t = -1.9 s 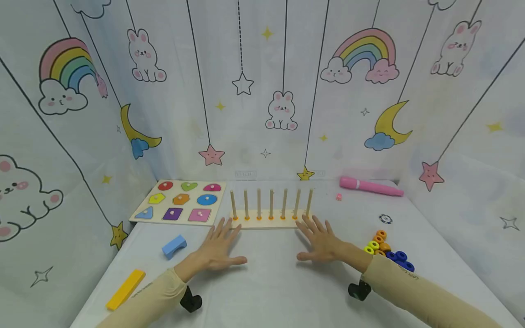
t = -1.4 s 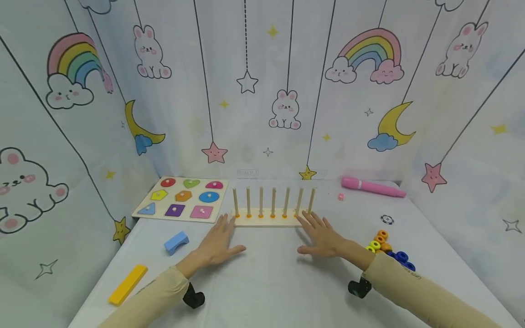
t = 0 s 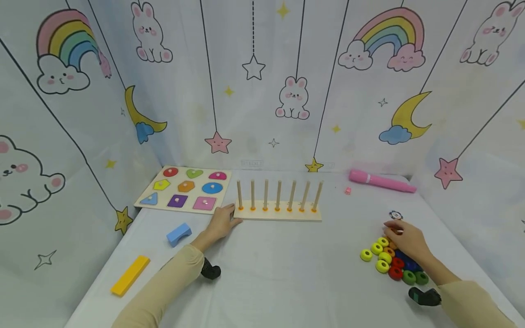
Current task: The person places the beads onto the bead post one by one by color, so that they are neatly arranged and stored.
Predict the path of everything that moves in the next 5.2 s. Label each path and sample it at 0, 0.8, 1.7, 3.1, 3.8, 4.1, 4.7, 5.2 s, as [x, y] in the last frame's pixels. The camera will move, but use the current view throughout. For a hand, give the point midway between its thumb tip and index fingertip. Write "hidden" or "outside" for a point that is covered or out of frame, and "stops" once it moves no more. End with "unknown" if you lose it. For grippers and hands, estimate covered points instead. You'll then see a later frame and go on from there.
orange bead: hidden [387, 219] [264, 174] [241, 207] stops
orange bead: [387, 239] [387, 239] [387, 239] [387, 239] [387, 239] [387, 239] [386, 235] [372, 216]
right hand: [388, 229] [387, 218] [264, 174] [295, 182] [381, 226] [387, 236] [386, 235] [373, 216]

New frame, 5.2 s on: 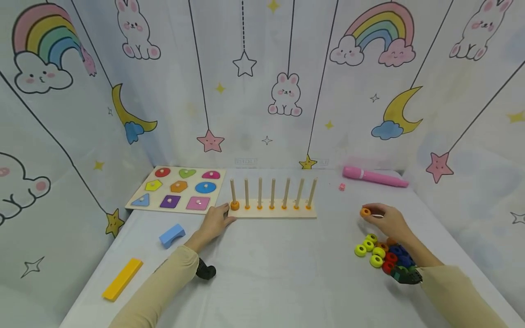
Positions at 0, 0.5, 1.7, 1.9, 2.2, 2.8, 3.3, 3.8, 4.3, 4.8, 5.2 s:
orange bead: [365, 212] [321, 174] [232, 179] [234, 201] stops
orange bead: [390, 241] [390, 241] [390, 241] [390, 241] [390, 241] hidden hidden hidden [389, 238] [386, 232] [360, 202]
right hand: [366, 212] [320, 175] [231, 180] [234, 177] [247, 173] [314, 189] [367, 215] [388, 234] [388, 234] [386, 232] [359, 202]

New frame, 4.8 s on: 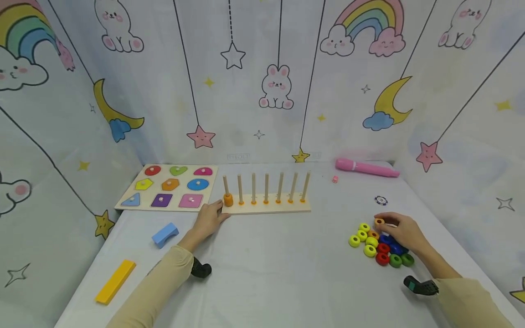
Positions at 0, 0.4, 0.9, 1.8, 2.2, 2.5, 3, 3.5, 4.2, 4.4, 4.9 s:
orange bead: [379, 222] [353, 195] [282, 164] [224, 174] [227, 193] stops
orange bead: [374, 235] [374, 235] [374, 235] [374, 235] [374, 235] [374, 235] [374, 235] [374, 235] [373, 235] [372, 234] [342, 201]
right hand: [378, 222] [352, 195] [281, 163] [220, 174] [225, 170] [254, 171] [324, 191] [372, 218] [375, 235] [375, 234] [347, 200]

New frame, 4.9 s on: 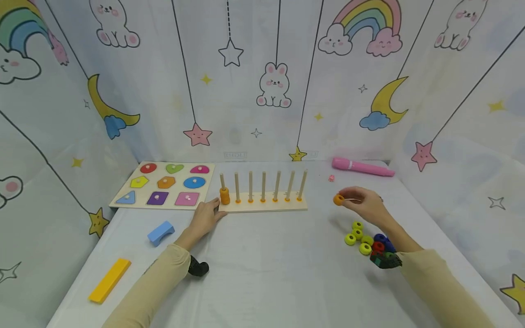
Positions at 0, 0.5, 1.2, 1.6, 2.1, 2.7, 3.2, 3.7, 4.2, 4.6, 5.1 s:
orange bead: [339, 200] [267, 174] [220, 172] [223, 186] stops
yellow bead: [358, 226] [358, 226] [358, 226] [358, 226] [358, 226] [358, 226] [359, 226] [355, 220] [308, 178] [261, 167] [236, 170]
right hand: [343, 199] [269, 173] [220, 171] [227, 167] [274, 180] [347, 206] [361, 224] [356, 217] [311, 177] [262, 166] [236, 169]

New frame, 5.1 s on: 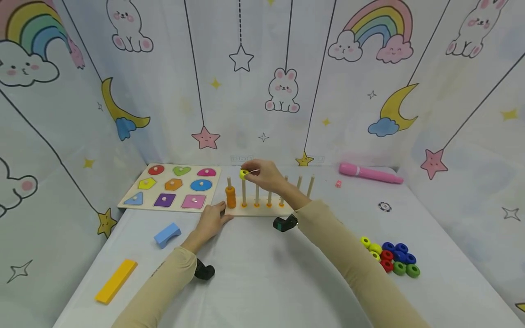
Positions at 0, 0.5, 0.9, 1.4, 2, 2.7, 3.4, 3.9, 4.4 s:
yellow bead: [244, 174] [244, 204] stops
yellow bead: [365, 241] [365, 241] [365, 241] [365, 241] [364, 243] [359, 233] [282, 183] [245, 174] [244, 199]
right hand: [244, 173] [247, 172] [287, 184] [346, 213] [364, 240] [360, 230] [283, 182] [245, 171] [248, 171]

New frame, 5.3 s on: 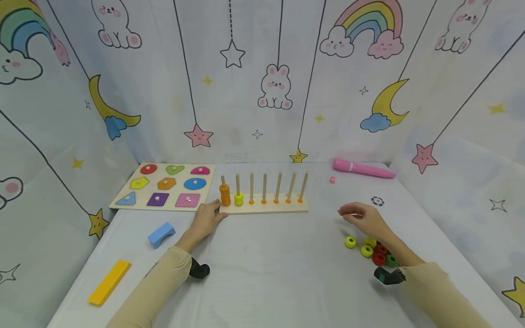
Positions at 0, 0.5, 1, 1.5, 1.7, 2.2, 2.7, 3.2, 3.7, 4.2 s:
yellow bead: [350, 241] [350, 242] [347, 235] [301, 195] [280, 182] [243, 172] [238, 192] stops
right hand: [343, 214] [351, 240] [347, 233] [302, 193] [281, 181] [242, 169] [237, 169] [273, 182] [332, 214] [361, 237]

